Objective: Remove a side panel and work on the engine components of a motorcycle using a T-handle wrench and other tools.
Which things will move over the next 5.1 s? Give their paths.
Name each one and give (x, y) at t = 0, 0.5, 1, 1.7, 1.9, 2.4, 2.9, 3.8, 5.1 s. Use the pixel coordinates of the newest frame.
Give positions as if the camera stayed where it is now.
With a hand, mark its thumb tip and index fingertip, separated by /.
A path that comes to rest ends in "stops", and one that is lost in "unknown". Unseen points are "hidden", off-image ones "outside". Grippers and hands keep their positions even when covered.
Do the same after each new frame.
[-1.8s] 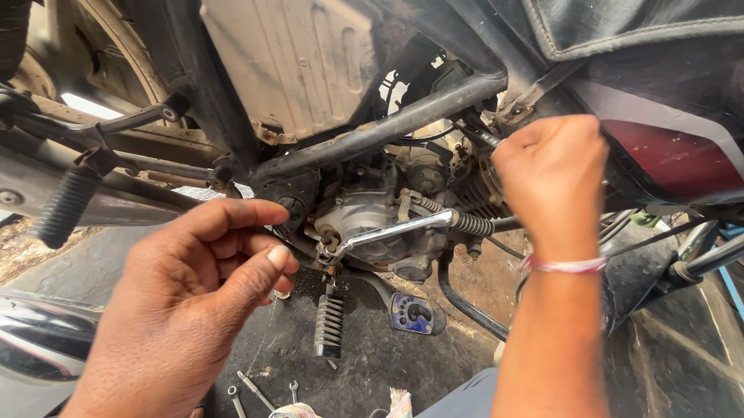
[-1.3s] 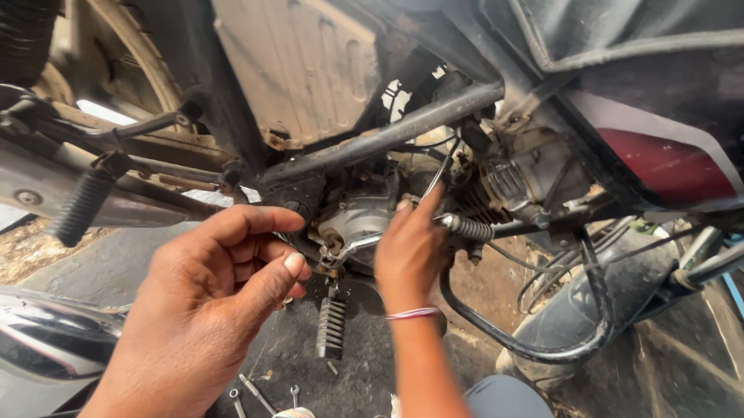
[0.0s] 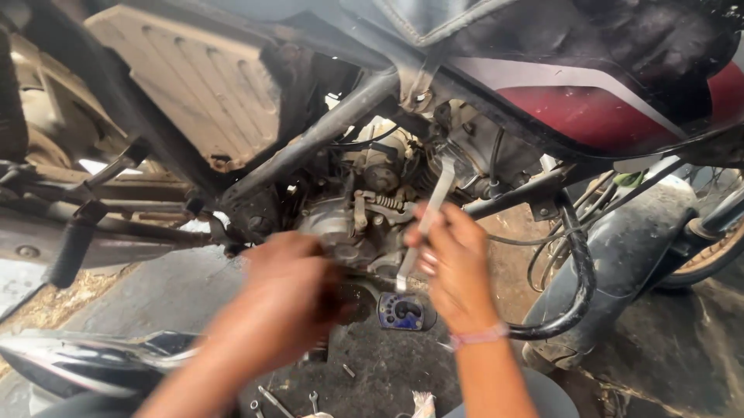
silver combination spanner: (427, 221) (386, 180) (371, 182) (383, 279) (384, 296) (390, 301) (387, 305) (382, 302) (397, 182)
kick-start lever with rubber grip: hidden (272, 266) (275, 261) (291, 260) stops
left hand: (347, 315)/(330, 301) (268, 291)/(246, 254) (269, 283)/(253, 255) (403, 161)/(385, 136) (384, 150)/(383, 147) (388, 144)/(393, 148) (397, 145)/(397, 149) (409, 142)/(398, 146) (283, 270)/(273, 253)
right hand: (431, 214)/(417, 210) (390, 152)/(385, 144) (375, 164)/(362, 176) (387, 264)/(373, 282) (384, 277)/(371, 298) (388, 285)/(378, 307) (384, 287)/(374, 310) (379, 286)/(371, 310) (392, 148)/(392, 119)

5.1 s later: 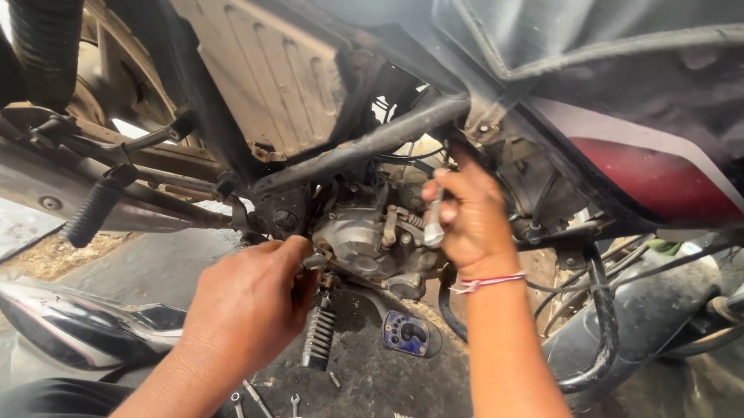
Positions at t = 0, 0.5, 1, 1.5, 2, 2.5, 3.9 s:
silver combination spanner: (437, 207) (470, 166) (427, 211) (432, 207) (396, 205) (479, 173) (445, 217)
right hand: (441, 172)/(444, 141) (460, 142)/(463, 148) (426, 177)/(446, 155) (435, 160)/(428, 164) (407, 178)/(425, 168) (459, 142)/(460, 146) (442, 169)/(451, 162)

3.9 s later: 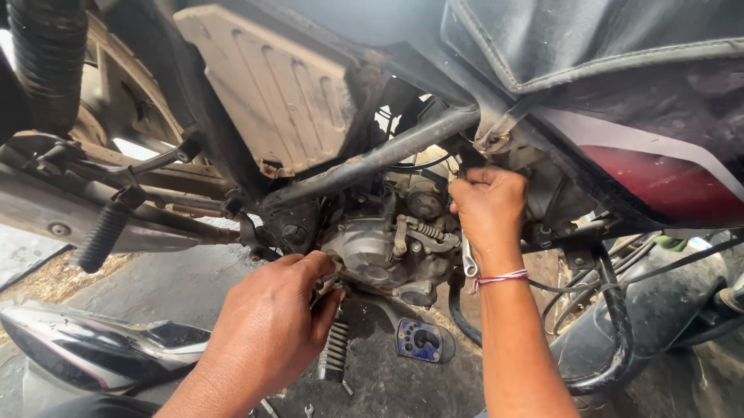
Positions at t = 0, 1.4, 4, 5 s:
silver combination spanner: (462, 226) (456, 215) (380, 279) (387, 288)
left hand: (340, 293)/(330, 268) (342, 295)/(330, 270) (446, 163)/(442, 154) (442, 155)/(429, 154)
right hand: (457, 179)/(464, 171) (449, 178)/(455, 177) (377, 305)/(390, 275) (384, 315)/(397, 283)

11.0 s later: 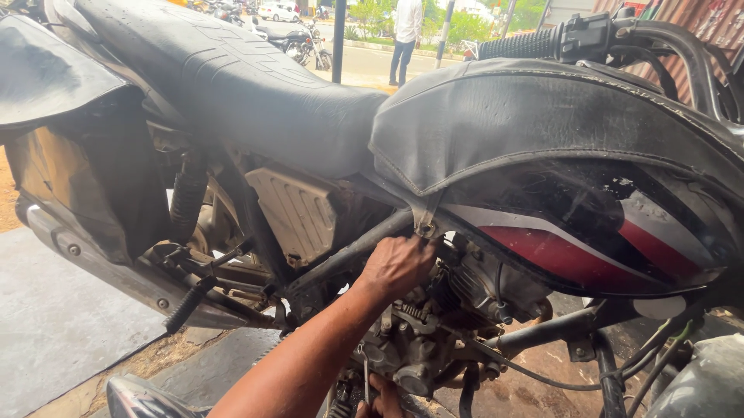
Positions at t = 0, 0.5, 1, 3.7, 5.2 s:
silver combination spanner: hidden hidden (371, 377) outside outside
left hand: (419, 249)/(420, 241) (421, 259)/(419, 256) (438, 309)/(447, 293) outside unknown

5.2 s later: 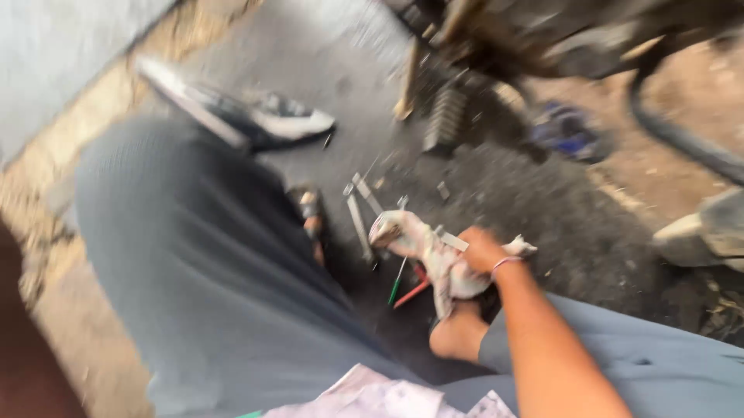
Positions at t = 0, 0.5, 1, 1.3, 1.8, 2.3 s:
silver combination spanner: (453, 242) outside outside outside (575, 292) (509, 208)
white and pink striped rag: (436, 255) (682, 410) (727, 379) (645, 319) (529, 260) (445, 79)
right hand: (458, 257)/(458, 254) outside unknown

